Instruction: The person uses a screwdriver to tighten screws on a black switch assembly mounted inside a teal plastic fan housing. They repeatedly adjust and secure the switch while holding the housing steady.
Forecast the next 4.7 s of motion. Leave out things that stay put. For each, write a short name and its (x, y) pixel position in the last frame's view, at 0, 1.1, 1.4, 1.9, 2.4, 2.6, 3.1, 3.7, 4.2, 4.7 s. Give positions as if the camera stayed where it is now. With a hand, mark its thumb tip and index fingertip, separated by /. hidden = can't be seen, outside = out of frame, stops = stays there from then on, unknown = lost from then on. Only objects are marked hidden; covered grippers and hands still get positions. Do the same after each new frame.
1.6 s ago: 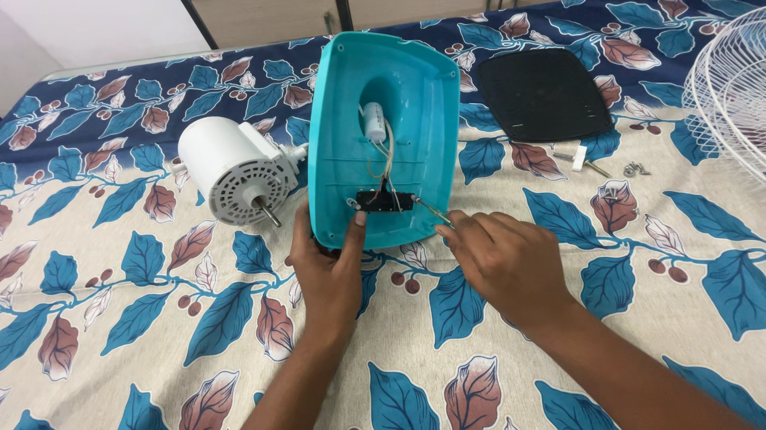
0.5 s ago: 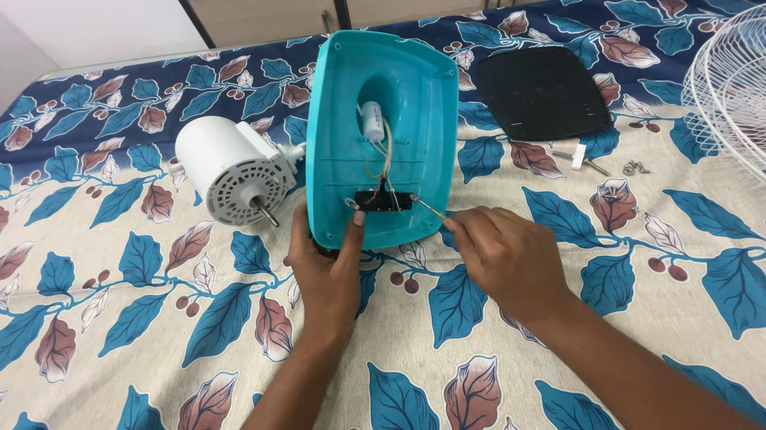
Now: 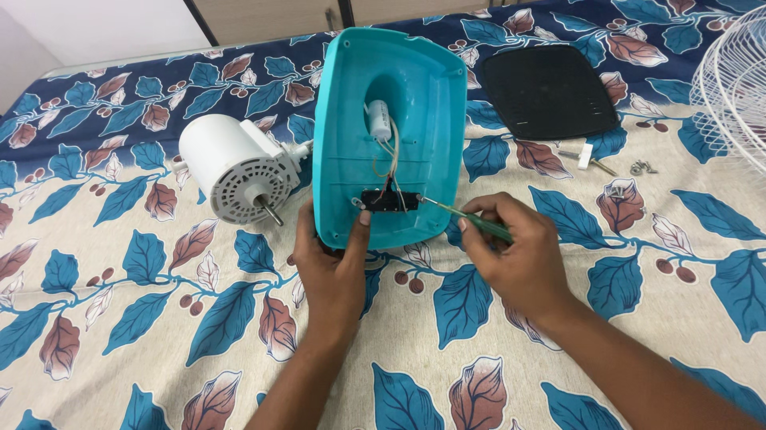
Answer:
green-handled screwdriver: (472, 220) (454, 212) (466, 221) (452, 215) (463, 223) (455, 217) (454, 218) (451, 217) (466, 221) (474, 222)
right hand: (464, 227)/(467, 218) (461, 221)/(462, 213) (461, 231)/(473, 213) (456, 224)/(461, 219) (457, 231)/(463, 218) (454, 228)/(462, 219) (455, 229)/(460, 217) (452, 225)/(450, 215) (455, 215)/(449, 223) (463, 230)/(461, 217)

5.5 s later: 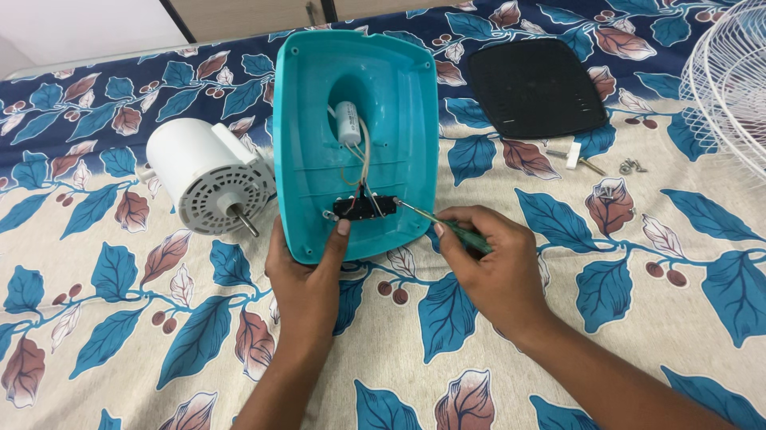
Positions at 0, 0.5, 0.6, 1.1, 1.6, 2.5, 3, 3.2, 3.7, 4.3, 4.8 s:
green-handled screwdriver: (452, 229) (453, 228) (450, 227) (426, 217) (426, 219) (442, 230) (432, 240) (430, 244) (440, 231) (672, 183) (662, 198)
right hand: (440, 233)/(436, 221) (437, 232)/(433, 218) (438, 234)/(440, 214) (442, 237)/(428, 216) (438, 240)/(425, 216) (436, 232)/(424, 222) (422, 240)/(411, 236) (419, 249)/(410, 245) (431, 236)/(419, 231) (653, 202)/(653, 181) (632, 216)/(637, 186)

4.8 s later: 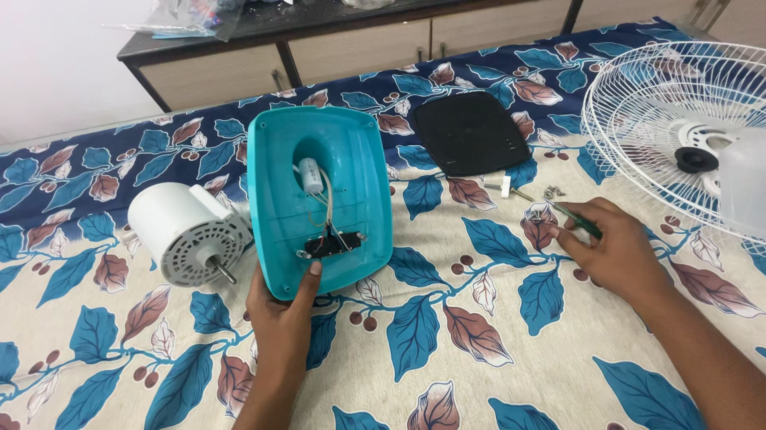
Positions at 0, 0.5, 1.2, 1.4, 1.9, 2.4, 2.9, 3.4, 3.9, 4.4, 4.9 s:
green-handled screwdriver: (577, 219) (570, 226) (447, 269) (368, 272) (360, 281) stops
small silver screw: hidden hidden (406, 263) (330, 262) (324, 254) stops
left hand: (316, 267)/(295, 247) (322, 275)/(299, 248) (301, 267)/(298, 248) (298, 266)/(299, 250) (295, 266)/(287, 239) (305, 267)/(306, 252) (309, 270)/(307, 257) stops
right hand: (557, 236)/(558, 210) (566, 237)/(558, 223) (413, 273)/(405, 264) (337, 276)/(330, 263) (335, 270)/(325, 249) (330, 268)/(325, 255) (336, 269)/(324, 249) (334, 264)/(325, 245) (338, 265)/(325, 245) (333, 265)/(321, 246) (332, 265)/(328, 250)

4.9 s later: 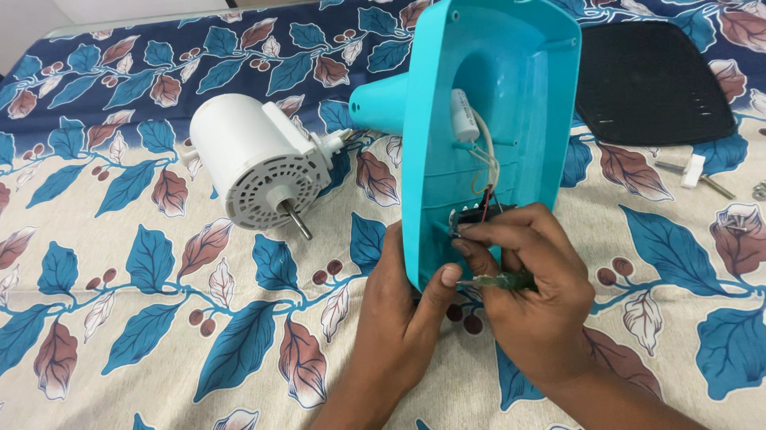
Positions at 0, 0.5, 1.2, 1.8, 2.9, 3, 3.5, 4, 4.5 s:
teal plastic fan housing: (487, 141) (486, 143) (484, 142) (484, 148) (487, 158) stops
green-handled screwdriver: (503, 282) (499, 277) (496, 278) (519, 281) (557, 281) (554, 271) (533, 263) (524, 264) (523, 267)
left hand: (456, 264)/(434, 228) (454, 262)/(432, 227) (456, 263)/(433, 230) (450, 263)/(431, 231) (444, 260)/(434, 235) stops
right hand: (466, 250)/(470, 231) (461, 251)/(469, 232) (460, 253)/(464, 226) (464, 254)/(480, 226) (555, 299)/(555, 270) (555, 285)/(555, 257) (550, 286)/(543, 258) (540, 285)/(533, 259) (541, 295)/(533, 266)

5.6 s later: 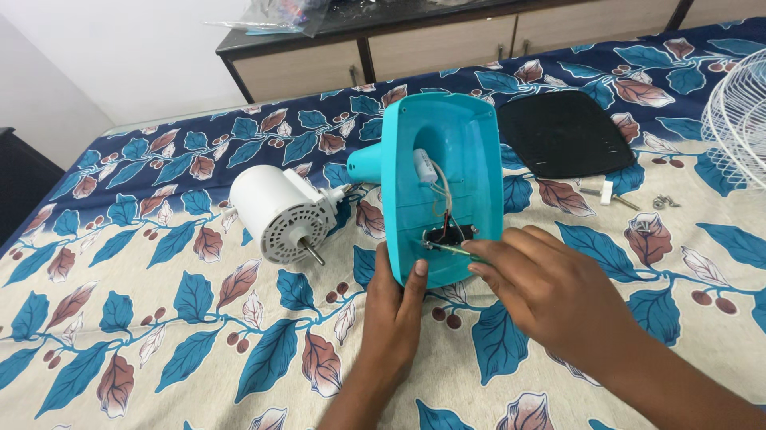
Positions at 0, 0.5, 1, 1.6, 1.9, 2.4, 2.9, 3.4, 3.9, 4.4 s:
right hand: (477, 276)/(473, 247) (478, 264)/(483, 235) (469, 266)/(479, 239) (474, 263)/(482, 232) (473, 264)/(483, 234) (476, 264)/(479, 235) (477, 265)/(485, 241) (470, 265)/(488, 242) (466, 262)/(491, 240) (458, 264)/(479, 246)

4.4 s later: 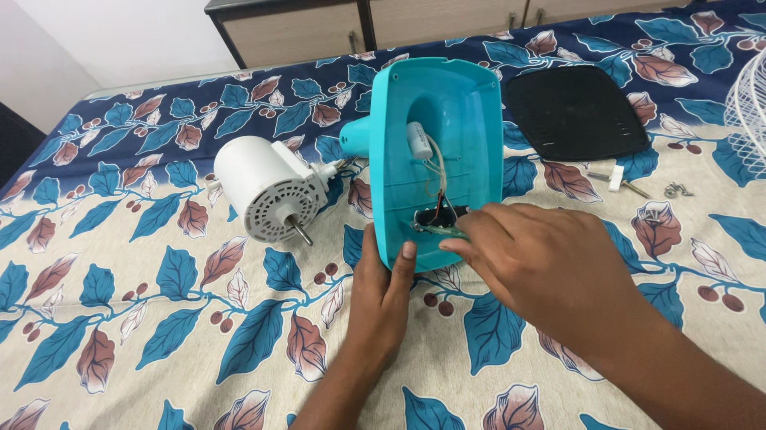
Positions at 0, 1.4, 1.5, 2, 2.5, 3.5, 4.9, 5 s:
left hand: (409, 242)/(397, 224) (419, 256)/(399, 226) (423, 259)/(401, 229) (423, 258)/(401, 225) (423, 260)/(402, 225) (421, 259)/(402, 228) (418, 246)/(404, 230) (418, 246)/(404, 229)
right hand: (449, 252)/(474, 233) (467, 255)/(457, 221) (465, 255)/(456, 223) (460, 263)/(461, 226) (446, 256)/(462, 235) (450, 242)/(456, 231) (459, 247)/(452, 222) (460, 249)/(451, 223)

